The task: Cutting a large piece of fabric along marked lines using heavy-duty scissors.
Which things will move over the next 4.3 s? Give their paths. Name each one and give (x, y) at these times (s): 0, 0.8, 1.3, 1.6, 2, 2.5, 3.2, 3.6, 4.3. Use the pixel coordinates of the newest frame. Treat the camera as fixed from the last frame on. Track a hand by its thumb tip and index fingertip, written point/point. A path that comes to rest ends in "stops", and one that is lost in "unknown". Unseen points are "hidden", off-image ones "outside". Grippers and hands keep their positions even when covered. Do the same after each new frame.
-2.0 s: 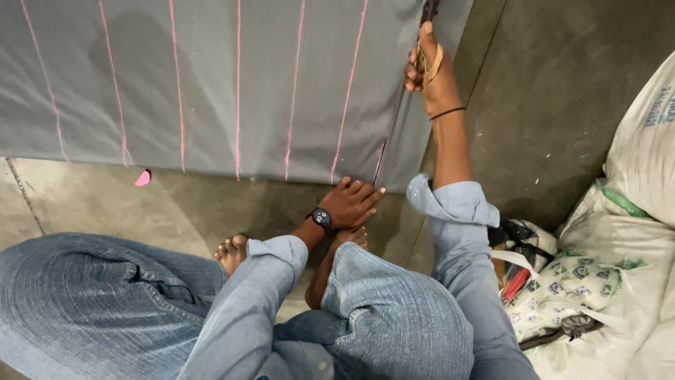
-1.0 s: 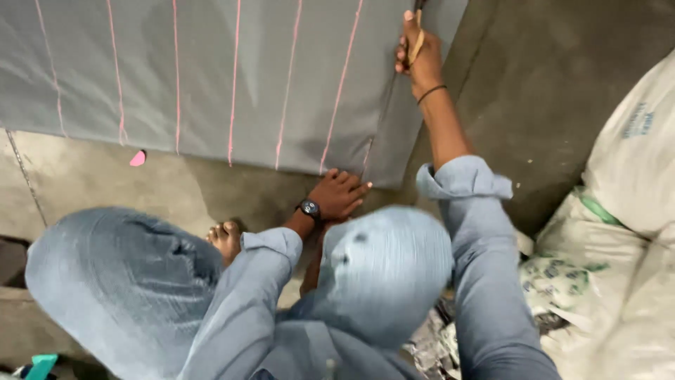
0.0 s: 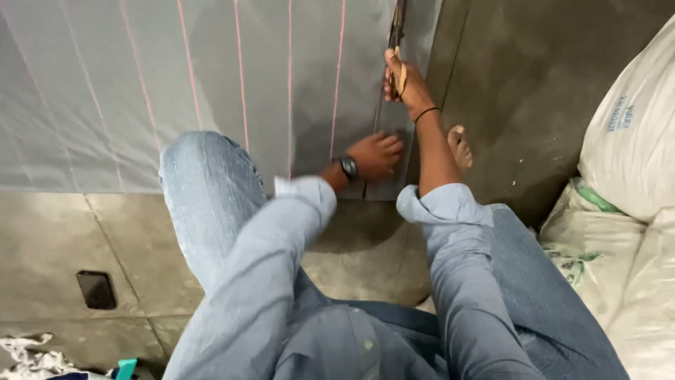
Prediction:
large tailor's scissors with tan handles: (397, 44) (417, 5) outside outside outside outside outside outside outside
left hand: (391, 174)/(395, 156) (378, 159)/(417, 127) (381, 128)/(396, 118) (388, 151)/(410, 131) (392, 140)/(410, 131) (383, 151)/(413, 131) (387, 155)/(414, 134) (383, 156)/(417, 135) (391, 158)/(414, 142)
right hand: (389, 55)/(388, 81) (412, 13)/(406, 46) (411, 6)/(408, 37) (406, 4)/(404, 35) outside/(413, 17) outside/(418, 2) outside outside outside

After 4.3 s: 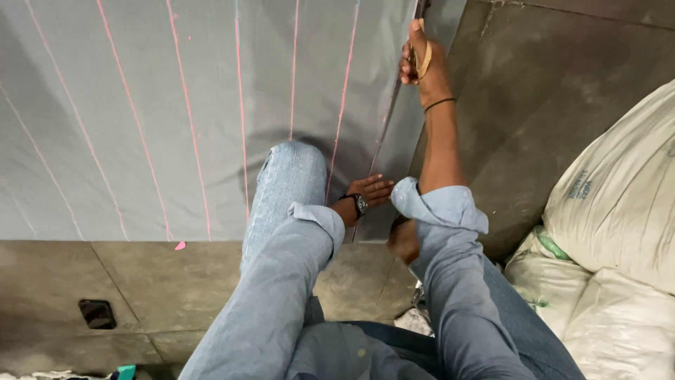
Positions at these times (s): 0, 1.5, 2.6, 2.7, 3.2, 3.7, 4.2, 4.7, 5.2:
large tailor's scissors with tan handles: (420, 16) (426, 1) outside outside outside outside outside outside outside
left hand: (366, 212)/(388, 196) (367, 219)/(387, 209) (364, 236)/(387, 219) (363, 235)/(385, 217) (367, 228)/(376, 217) (363, 227)/(382, 216) (418, 134)/(433, 112) (386, 136)/(425, 109) (382, 147)/(424, 115)
right hand: (417, 23)/(409, 55) outside/(416, 32) outside/(425, 4) outside/(425, 3) outside outside outside/(447, 6) outside outside

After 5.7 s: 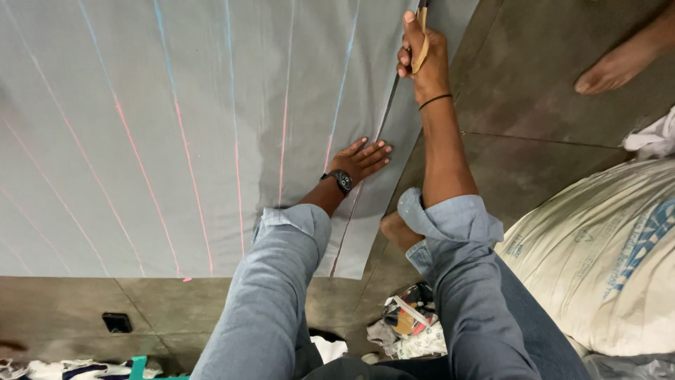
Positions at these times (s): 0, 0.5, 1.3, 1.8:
large tailor's scissors with tan handles: (423, 13) (430, 6) outside outside
left hand: (359, 171)/(386, 160) (359, 173)/(387, 162) (344, 197)/(387, 166) (350, 197)/(388, 170)
right hand: (410, 15)/(410, 48) outside/(417, 30) outside outside

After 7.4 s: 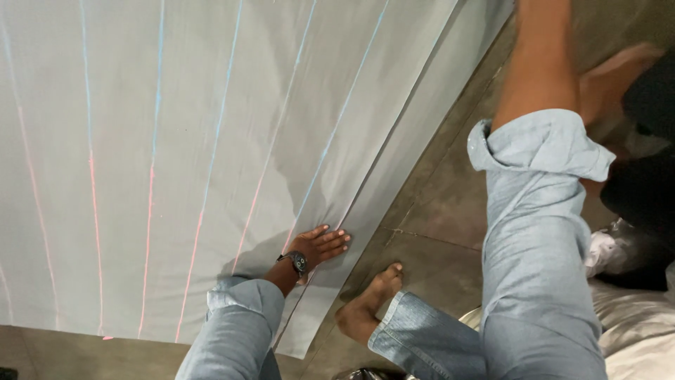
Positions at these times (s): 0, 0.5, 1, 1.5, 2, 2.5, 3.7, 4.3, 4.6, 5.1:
large tailor's scissors with tan handles: hidden hidden hidden (376, 283) outside hidden (241, 344) (235, 345) (237, 343) (243, 320)
left hand: (299, 284)/(346, 247) (297, 273)/(342, 238) (299, 263)/(339, 228) (297, 279)/(323, 255) (168, 277)/(166, 274) (169, 313)/(176, 301) (245, 287)/(244, 292) (244, 282)/(242, 286) (246, 284)/(244, 287) (245, 288)/(243, 293)

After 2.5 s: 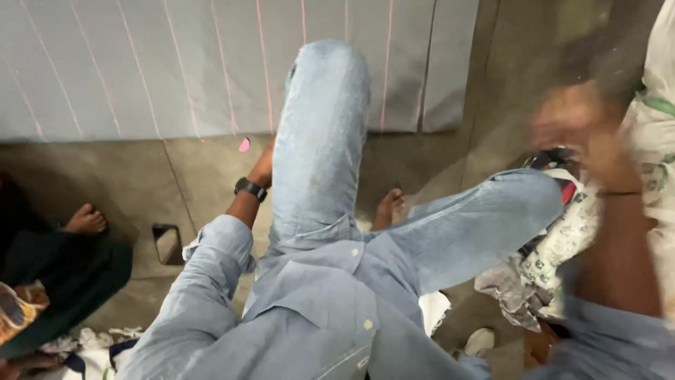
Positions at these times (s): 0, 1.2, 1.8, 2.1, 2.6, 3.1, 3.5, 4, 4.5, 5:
large tailor's scissors with tan handles: hidden (361, 164) (355, 163) (356, 162) (356, 147) (354, 142) (356, 139) (353, 139) (354, 141) (355, 135)
left hand: (283, 140)/(286, 136) (349, 121)/(350, 132) (346, 116)/(347, 126) (349, 117)/(348, 126) (349, 120)/(349, 130) stops
right hand: (536, 91)/(533, 106) (359, 175)/(355, 200) (353, 174)/(353, 196) (353, 174)/(352, 196) (353, 162)/(354, 178) (350, 157)/(352, 173) (351, 154)/(351, 171) (347, 155)/(349, 172) (347, 158)/(351, 174) (350, 150)/(352, 166)

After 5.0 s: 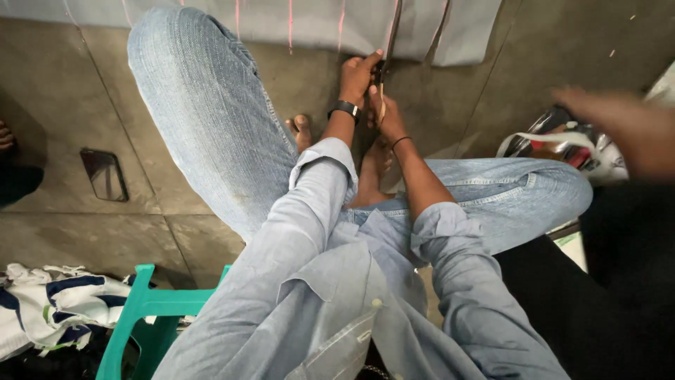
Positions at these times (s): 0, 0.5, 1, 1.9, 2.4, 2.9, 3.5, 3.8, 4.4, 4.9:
large tailor's scissors with tan handles: (382, 70) (381, 69) (386, 62) (388, 55) (388, 53) (389, 48) (390, 41) (391, 38) (394, 27) (396, 11)
left hand: (380, 50)/(373, 66) (379, 51)/(370, 68) (378, 53)/(371, 68) (379, 56)/(372, 74) (372, 82)/(374, 55) (377, 81)/(379, 54) (377, 86)/(377, 61) (378, 88)/(377, 56) (392, 105)/(382, 64) (387, 112)/(381, 60)
right hand: (374, 87)/(372, 107) (371, 87)/(371, 108) (377, 78)/(374, 100) (378, 73)/(374, 93) (381, 69)/(376, 90) (378, 70)/(377, 93) (382, 57)/(378, 82) (379, 55)/(378, 80) (383, 45)/(383, 71) (384, 29)/(383, 56)

